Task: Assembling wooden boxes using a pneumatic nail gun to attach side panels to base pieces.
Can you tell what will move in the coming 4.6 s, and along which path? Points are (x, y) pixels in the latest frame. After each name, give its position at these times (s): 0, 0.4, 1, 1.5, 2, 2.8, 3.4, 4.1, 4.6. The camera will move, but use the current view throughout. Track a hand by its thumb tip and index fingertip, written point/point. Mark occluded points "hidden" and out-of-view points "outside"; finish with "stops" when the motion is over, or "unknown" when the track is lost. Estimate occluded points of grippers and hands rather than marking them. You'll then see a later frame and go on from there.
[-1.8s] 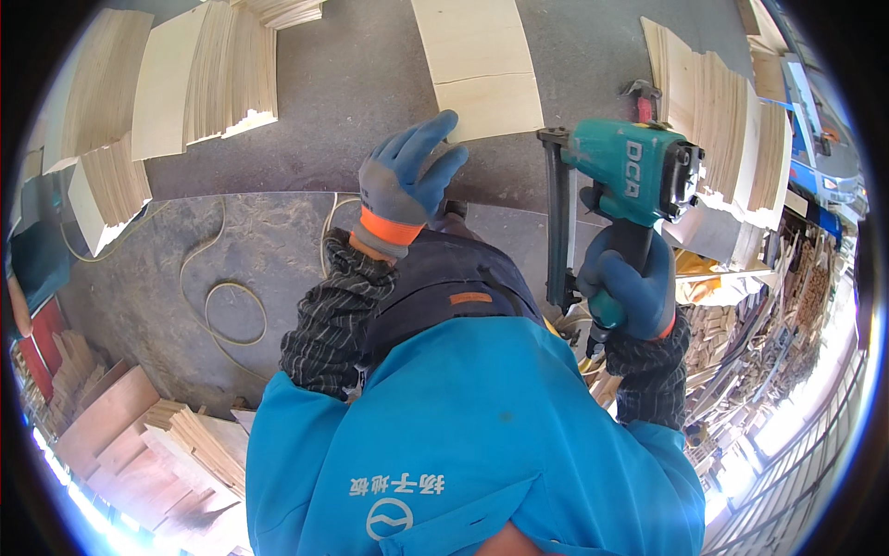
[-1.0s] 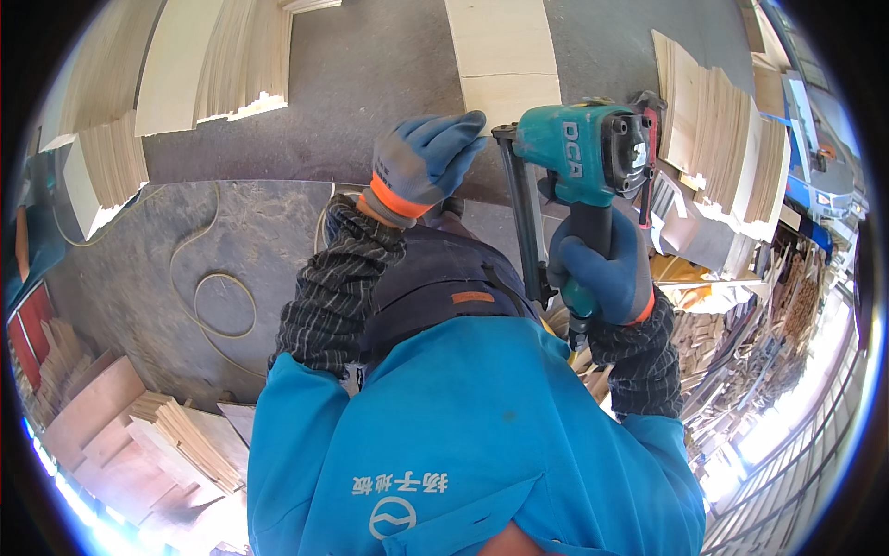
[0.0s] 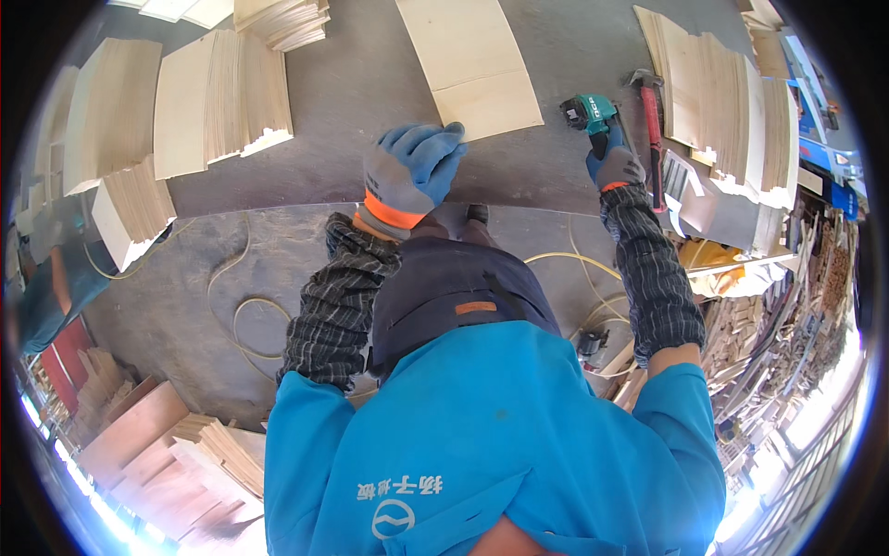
teal pneumatic nail gun: (597, 125) (604, 132) (604, 132) (592, 127) (624, 174) (540, 166) (542, 168) (570, 165) (593, 159)
right hand: (594, 151)/(611, 123) (515, 136)/(528, 95) (523, 130)/(533, 104) (582, 154)/(616, 126) (616, 223)/(613, 216) (545, 227)/(544, 219) (548, 229)/(536, 197) (574, 220)/(563, 200) (591, 220)/(576, 186)

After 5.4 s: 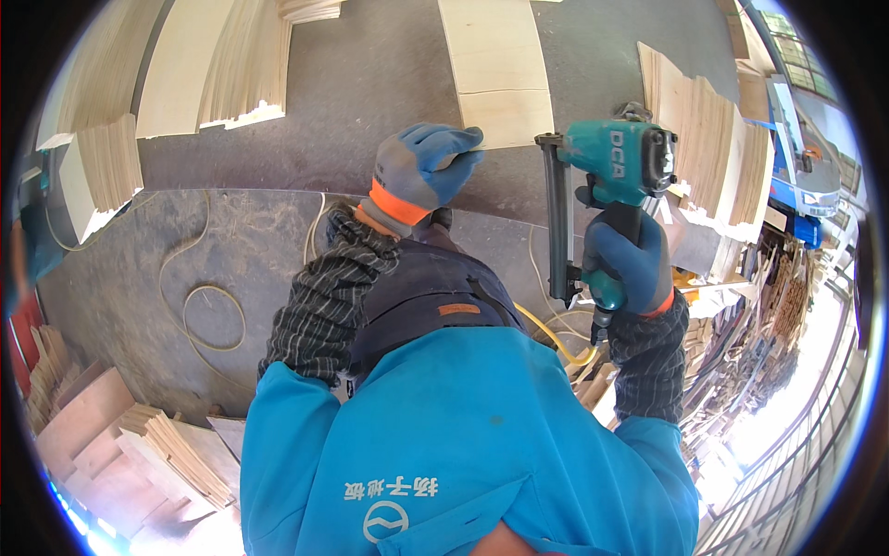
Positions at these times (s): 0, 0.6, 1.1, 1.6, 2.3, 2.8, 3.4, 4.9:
teal pneumatic nail gun: (611, 188) (596, 165) stops
three-sided wooden box frame: (496, 60) (497, 26) (491, 49) (472, 58) (477, 43) (461, 41) (454, 37) (502, 132)
long plywood side panel with dark knot: hidden (733, 167) (733, 167) (733, 167) (733, 167) (731, 157) (723, 121) (500, 24)
left hand: (479, 155)/(475, 142) (468, 120)/(441, 90) (467, 124)/(487, 113) (413, 181)/(422, 159) (445, 164)/(438, 121) (435, 138)/(434, 119) (429, 134)/(426, 115) (485, 151)/(472, 95)
right hand: (605, 234)/(588, 212) (585, 185)/(607, 163) (541, 202)/(546, 166) (522, 197)/(527, 183) (683, 184)/(716, 194) (709, 201)/(731, 211) (729, 245)/(681, 189) (555, 142)/(564, 111)

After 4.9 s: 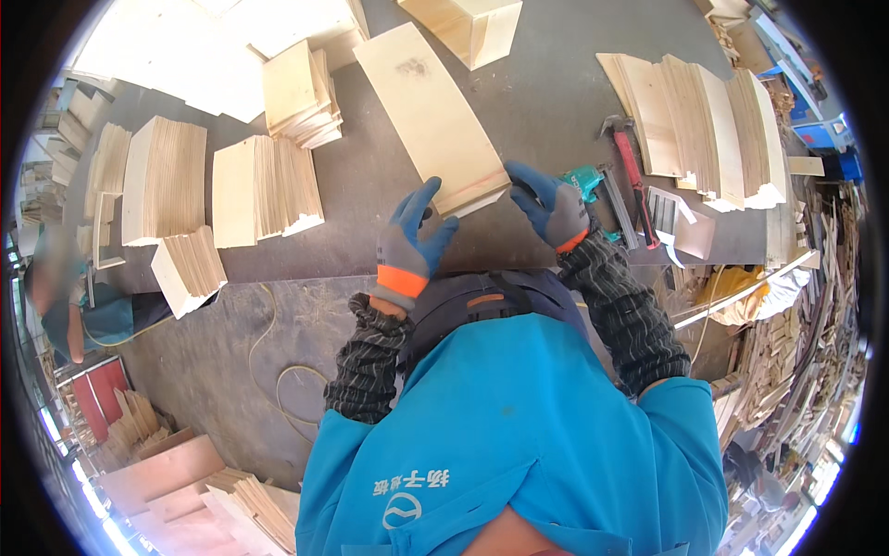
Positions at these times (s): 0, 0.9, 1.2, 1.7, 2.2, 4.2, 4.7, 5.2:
teal pneumatic nail gun: (592, 195) (592, 195) (592, 195) (592, 195) (592, 195) hidden (590, 217) (526, 226)
three-sided wooden box frame: (465, 203) (472, 207) hidden hidden hidden (400, 149) (393, 141) (400, 154)
left hand: (457, 222)/(435, 182) (452, 221)/(440, 195) (453, 224)/(442, 197) (457, 225)/(444, 200) (490, 213)/(484, 186) (492, 206)/(489, 191) (477, 220)/(465, 188) (465, 223)/(452, 195)
right hand: (518, 194)/(517, 164) (526, 196)/(505, 177) stops

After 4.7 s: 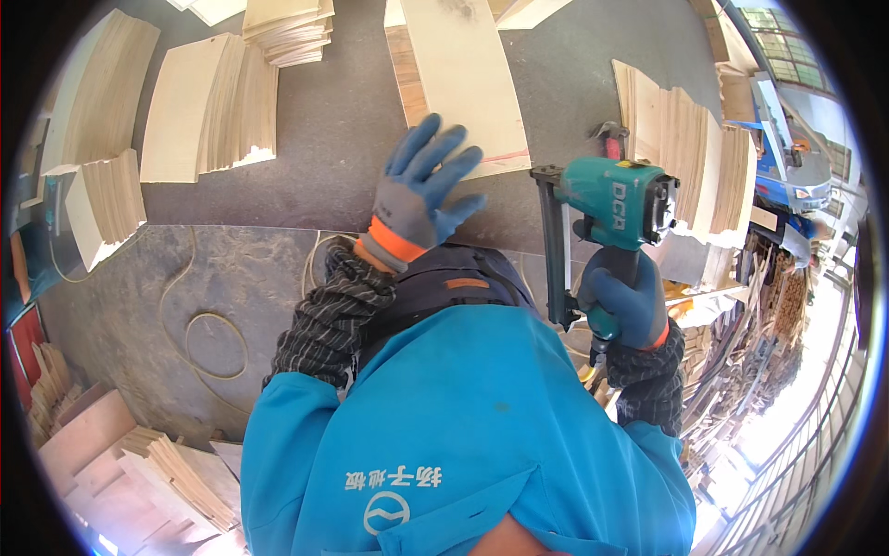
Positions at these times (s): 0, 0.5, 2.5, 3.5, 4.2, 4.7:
teal pneumatic nail gun: (608, 225) (542, 216) (569, 217) (567, 209) (580, 211) (580, 211)
three-sided wooden box frame: (407, 76) (407, 93) (408, 95) (444, 160) (451, 137) (459, 116)
long plywood side panel with dark knot: (468, 72) (465, 78) (464, 80) (456, 124) (458, 123) (465, 59)
left hand: (477, 191)/(482, 155) (461, 191)/(459, 157) (459, 190)/(456, 159) (376, 118)/(390, 91) (470, 165)/(459, 147) (434, 113)/(410, 73)
right hand: (599, 276)/(586, 246) (547, 274)/(530, 230) (568, 266)/(554, 234) (566, 204)/(594, 187) (531, 205)/(551, 176) (501, 166)/(509, 139)

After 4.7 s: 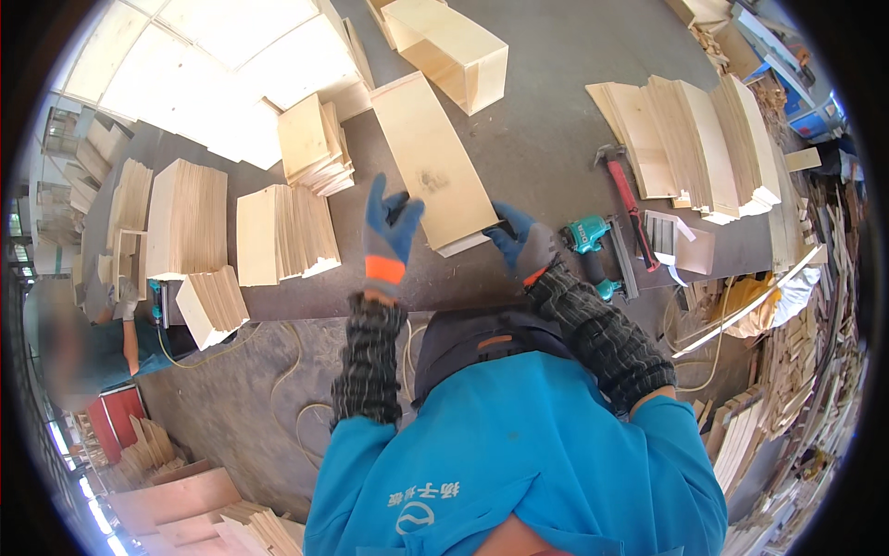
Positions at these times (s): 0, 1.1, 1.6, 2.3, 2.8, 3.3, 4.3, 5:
teal pneumatic nail gun: (597, 250) (597, 250) (597, 250) (586, 242) (596, 240) (565, 222) (534, 226) (514, 240)
three-sided wooden box frame: (447, 202) (461, 239) hidden hidden (399, 193) stops
left hand: (425, 207)/(403, 182) (444, 251)/(438, 235) (446, 251)/(440, 240) (447, 250)/(441, 241) (447, 249)/(441, 239) (449, 247)/(443, 239) stops
right hand: (493, 228)/(494, 204) (503, 225)/(497, 207) (504, 232)/(495, 212) (582, 240)/(601, 208) (586, 258)/(610, 232) (570, 257)/(555, 236) (539, 262)/(534, 248) (519, 276)/(515, 259)

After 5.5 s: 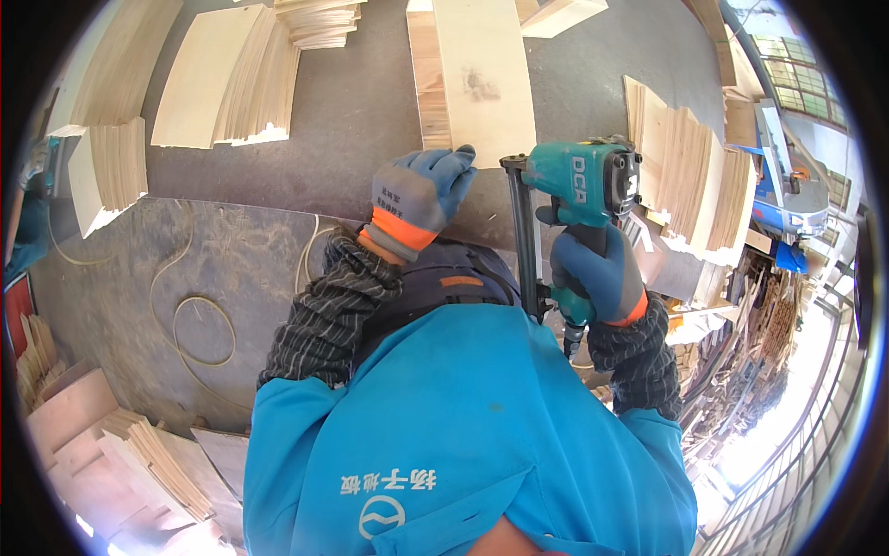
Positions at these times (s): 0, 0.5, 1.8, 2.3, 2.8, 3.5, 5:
teal pneumatic nail gun: (576, 204) (551, 201) (611, 196) (579, 209) (589, 207) stops
three-sided wooden box frame: (428, 81) (427, 81) (427, 70) (464, 80) (456, 130) (466, 109) (470, 117)
long plywood side panel with dark knot: (486, 72) (486, 72) (485, 58) (468, 64) (530, 135) (534, 117) (536, 124)
left hand: (468, 172)/(465, 162) (471, 176)/(469, 160) (447, 165)/(451, 134) (449, 125)/(453, 116) (414, 170)/(411, 168) (104, 132)/(86, 141) (79, 91)/(79, 93)
right hand: (562, 244)/(545, 218) (543, 241)/(527, 217) (592, 223)/(594, 213) (571, 222)/(592, 198) (529, 180)/(523, 177) (535, 145)/(539, 141) (539, 153)/(541, 154)

